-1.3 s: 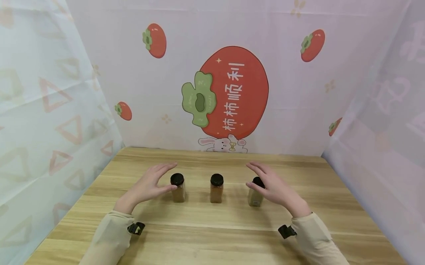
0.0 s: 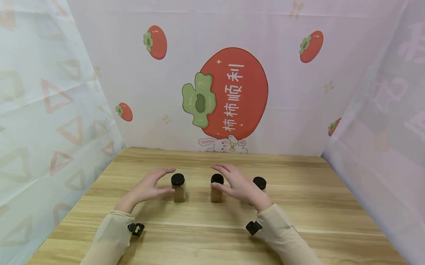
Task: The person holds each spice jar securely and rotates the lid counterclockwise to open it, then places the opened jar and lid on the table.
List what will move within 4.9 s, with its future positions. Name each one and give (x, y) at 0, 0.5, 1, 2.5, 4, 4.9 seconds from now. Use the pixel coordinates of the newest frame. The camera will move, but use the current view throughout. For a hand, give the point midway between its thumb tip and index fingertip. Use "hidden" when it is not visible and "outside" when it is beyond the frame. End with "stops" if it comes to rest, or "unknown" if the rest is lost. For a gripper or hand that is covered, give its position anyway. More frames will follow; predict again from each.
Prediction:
right hand: (211, 177) (201, 177) (191, 176) (178, 178) stops

